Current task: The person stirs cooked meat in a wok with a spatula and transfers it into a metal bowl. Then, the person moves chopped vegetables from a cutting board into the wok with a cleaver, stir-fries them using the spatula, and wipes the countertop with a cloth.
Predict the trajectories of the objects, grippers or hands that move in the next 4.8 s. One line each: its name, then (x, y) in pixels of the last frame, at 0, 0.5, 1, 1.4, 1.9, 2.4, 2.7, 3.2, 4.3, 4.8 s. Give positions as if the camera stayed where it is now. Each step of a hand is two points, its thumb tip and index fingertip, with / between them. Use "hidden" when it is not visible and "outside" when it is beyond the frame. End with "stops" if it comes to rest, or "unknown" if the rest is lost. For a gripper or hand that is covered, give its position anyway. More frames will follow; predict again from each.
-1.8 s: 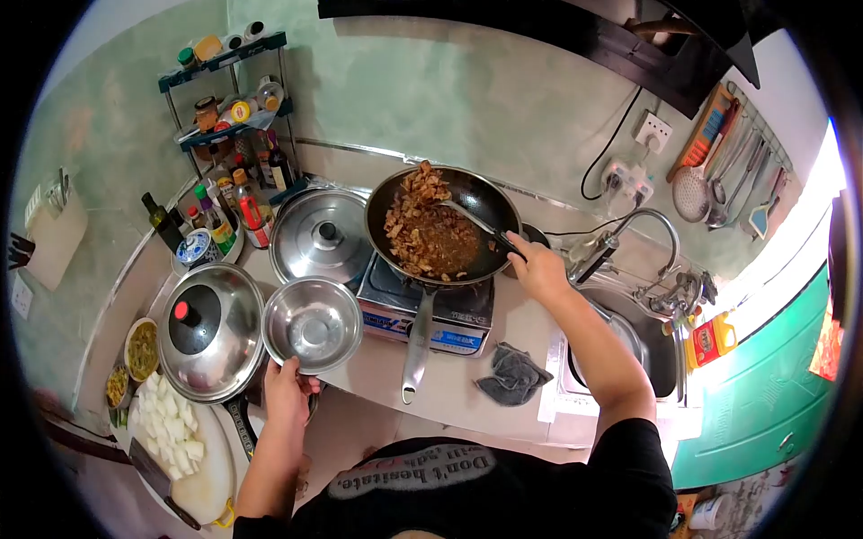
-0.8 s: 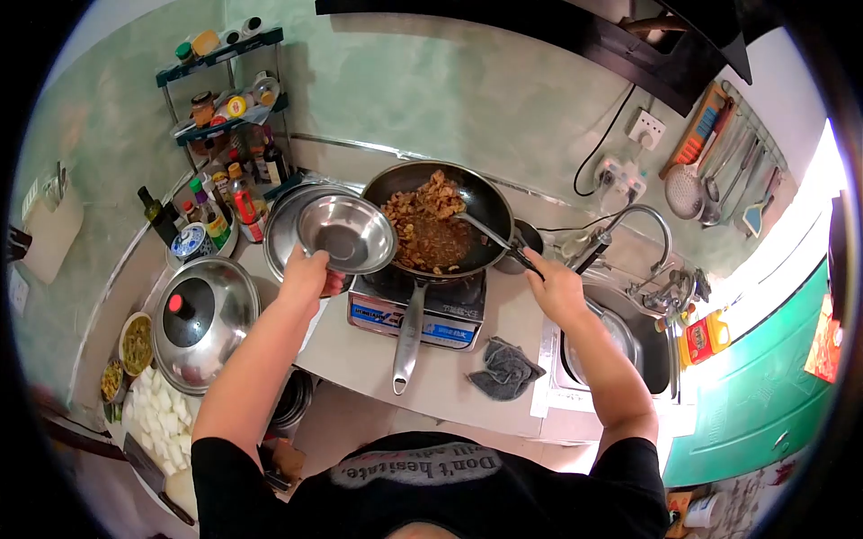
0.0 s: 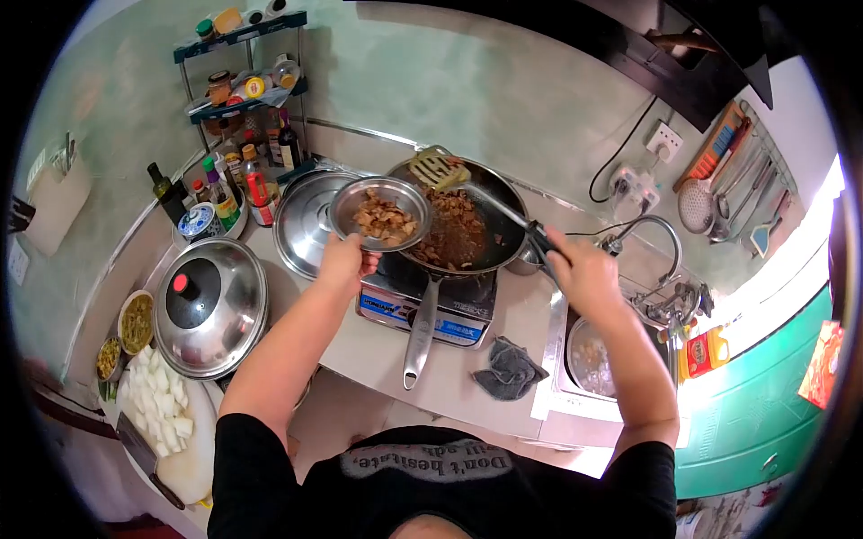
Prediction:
small metal bowl: (380, 213) (327, 228) (338, 235) (351, 226) (377, 212) (378, 214) (361, 222) (331, 238) (336, 241) (341, 240)
slotted spatula with black handle: (488, 198) (476, 248) (468, 216) (477, 212) (490, 212) (467, 209) (528, 217) (500, 222) (516, 221) (511, 235)
cooked meat pieces: (384, 220) (332, 232) (341, 239) (352, 232) (378, 219) (378, 221) (363, 229) (337, 241) (341, 247) (345, 246)
left hand: (360, 238)/(358, 233) (308, 259)/(306, 247) (315, 264)/(313, 252) (327, 254)/(326, 244) (360, 235)/(360, 222) (357, 241)/(358, 231) (340, 251)/(337, 244) (312, 270)/(311, 258) stops
right hand: (556, 257)/(551, 228) (532, 262)/(525, 249) (497, 248)/(495, 229) (516, 256)/(514, 236) (544, 270)/(541, 245) (540, 271)/(526, 247) (570, 250)/(564, 230) (545, 247)/(537, 232) (557, 264)/(553, 245) (550, 278)/(548, 260)

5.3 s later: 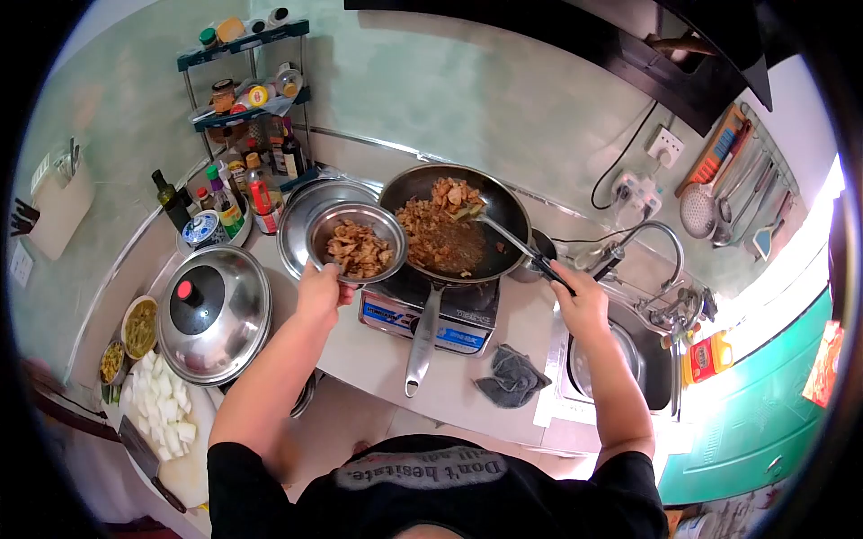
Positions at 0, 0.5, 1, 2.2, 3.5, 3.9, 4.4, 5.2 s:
small metal bowl: (357, 243) (373, 237) (364, 244) (311, 318) stops
slotted spatula with black handle: (508, 236) (467, 242) (466, 232) (538, 246) (498, 263) (505, 271) stops
cleaver with wooden handle: (142, 451) (142, 451) (142, 451) (142, 451) (142, 451) (142, 451) (139, 457) (174, 443)
cooked meat pieces: (357, 249) (372, 243) (366, 250) (312, 321) stops
left hand: (334, 268)/(333, 258) (352, 260)/(350, 252) (343, 268)/(342, 261) (306, 343)/(305, 338) (326, 411)/(325, 399) (320, 482)/(314, 468) (187, 495)/(166, 495) (187, 503)/(198, 498)
right hand: (556, 286)/(556, 265) (530, 304)/(523, 282) (538, 293)/(533, 272) (589, 260)/(581, 244) (540, 291)/(539, 276) (560, 296)/(560, 267) (314, 506)/(300, 498) (179, 465)/(183, 462)

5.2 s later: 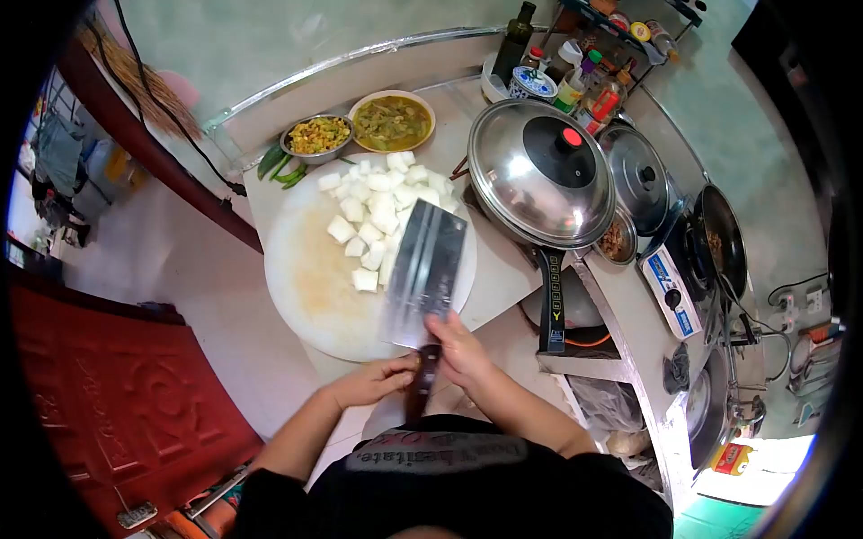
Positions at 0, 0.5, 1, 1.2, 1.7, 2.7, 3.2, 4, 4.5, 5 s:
cleaver with wooden handle: (427, 280) (458, 277) (439, 273) (439, 272) (496, 244) (737, 271) (772, 287) (533, 302) (506, 292) (454, 266)
chopped white vegetable chunks: (380, 209) (395, 214) (402, 221) (403, 215) (485, 185) (725, 258) (718, 248) (718, 248) (718, 248) (387, 209)
left hand: (403, 369)/(412, 362) (424, 248)/(412, 210) (438, 254)/(422, 220) (440, 250)/(424, 217) (520, 228)/(514, 186) (748, 229)/(739, 227) (728, 285)/(733, 279) (462, 169)/(461, 148) (450, 167)/(451, 157) (376, 181)/(367, 163)
right hand: (432, 314)/(425, 309) (459, 300)/(460, 298) (434, 286)/(432, 281) (435, 286)/(432, 280) (503, 265)/(496, 257) (751, 272)/(746, 268) (775, 301)/(771, 299) (570, 356)/(558, 346) (534, 344)/(524, 335) (463, 302)/(462, 294)

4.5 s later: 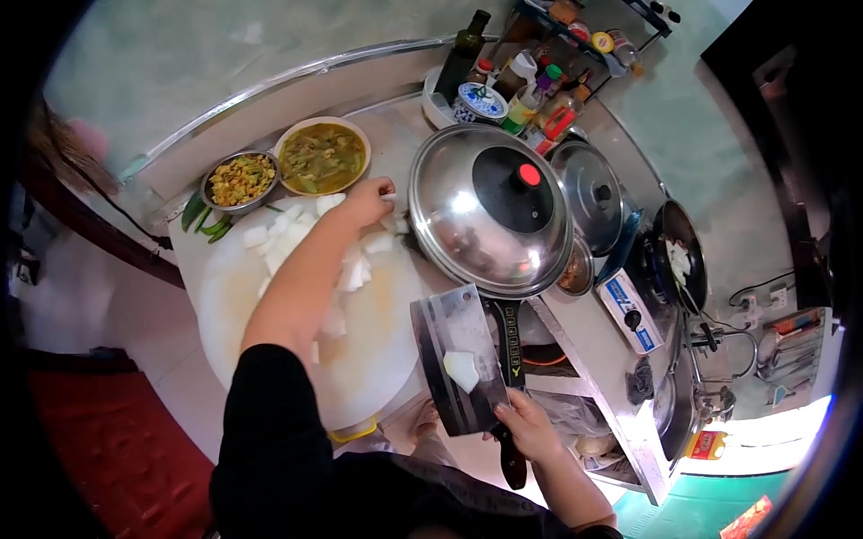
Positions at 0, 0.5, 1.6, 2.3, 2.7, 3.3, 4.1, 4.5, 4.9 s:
cleaver with wooden handle: (461, 362) (400, 325) (359, 293) (530, 294) (710, 293) (718, 281) (749, 290) (703, 285) (444, 306)
chopped white vegetable chunks: (678, 260) (325, 260) (336, 254) (489, 213) (680, 243) (678, 267) stops
left hand: (389, 209)/(389, 197) (306, 235)/(295, 212) (357, 271)/(337, 245) (547, 259)/(534, 220) (723, 266)/(714, 241) (721, 241)/(720, 233) (716, 257)/(726, 247) (568, 358)/(586, 345) (334, 232)/(330, 206)
right hand: (496, 410)/(484, 400) (415, 364)/(412, 354) (363, 316)/(360, 309) (534, 316)/(523, 310) (714, 300)/(710, 296) (724, 289)/(721, 286) (752, 308)/(750, 299) (714, 333)/(712, 305) (491, 372)/(486, 331)

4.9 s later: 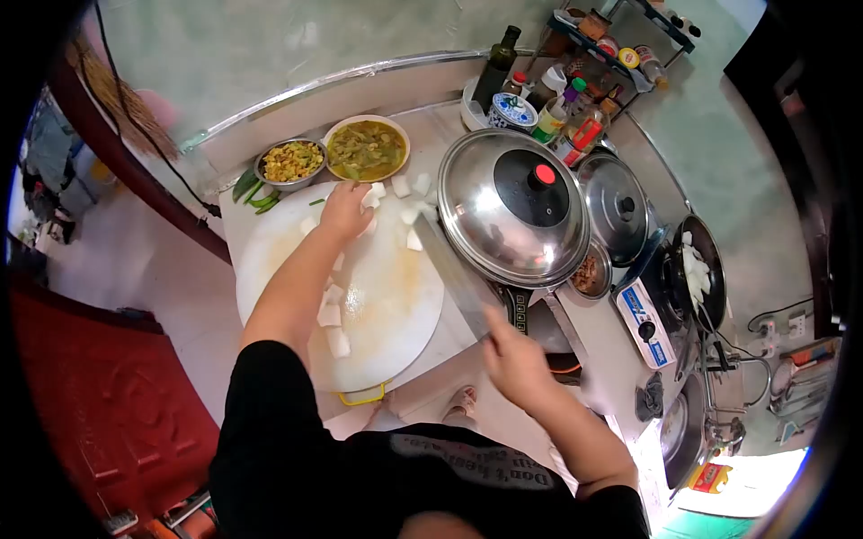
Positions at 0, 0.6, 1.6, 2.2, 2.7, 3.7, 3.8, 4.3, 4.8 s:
cleaver with wooden handle: (456, 276) (393, 253) (383, 249) (384, 266) (365, 263) (735, 299) (735, 299) (737, 295) (740, 315)
chopped white vegetable chunks: (696, 269) (342, 264) (338, 275) (347, 268) (362, 253) (729, 283) (722, 285) stops
left hand: (370, 213)/(369, 190) (366, 250)/(368, 232) (339, 256)/(334, 227) (347, 247)/(329, 217) (369, 250)/(354, 223) (739, 270)/(730, 249) (739, 262)/(729, 250) (708, 280)/(714, 270) (732, 298)/(756, 299)
right hand: (492, 343)/(490, 303) (434, 316)/(428, 279) (430, 303)/(421, 271) (399, 298)/(402, 278) (380, 294)/(378, 275) (737, 307)/(736, 297) (737, 303)/(736, 295) (737, 310)/(738, 298) (742, 333)/(745, 319)

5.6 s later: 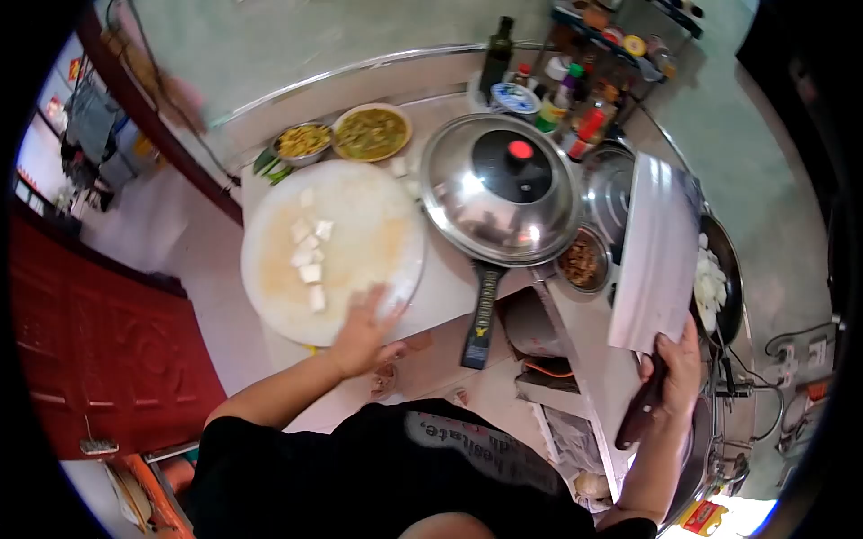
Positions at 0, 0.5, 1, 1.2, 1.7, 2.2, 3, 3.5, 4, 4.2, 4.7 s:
cleaver with wooden handle: (657, 259) (377, 265) (342, 248) (331, 250) (315, 257) (537, 246) (760, 319) (760, 321) (767, 333) (745, 303) (369, 242)
chopped white vegetable chunks: (309, 253) (298, 236) (309, 242) (304, 242) (310, 240) (539, 212) (712, 290) (716, 290) (705, 281) stops
left hand: (403, 349)/(410, 309) (318, 262)/(287, 222) (312, 213)/(314, 200) (306, 235)/(304, 218) (322, 242)/(307, 220) (552, 236)/(547, 182) (731, 289)/(739, 274) (736, 297)/(755, 288) (712, 306)/(728, 297) (567, 376)/(584, 367) (293, 321)/(290, 299)
right hand: (660, 339)/(668, 306) (386, 301)/(390, 285) (348, 279)/(355, 270) (335, 281)/(343, 272) (322, 285)/(326, 274) (527, 295)/(531, 274) (751, 337)/(752, 328) (754, 344)/(755, 335) (763, 362)/(765, 352) (752, 355)/(752, 332) (398, 288)/(397, 253)

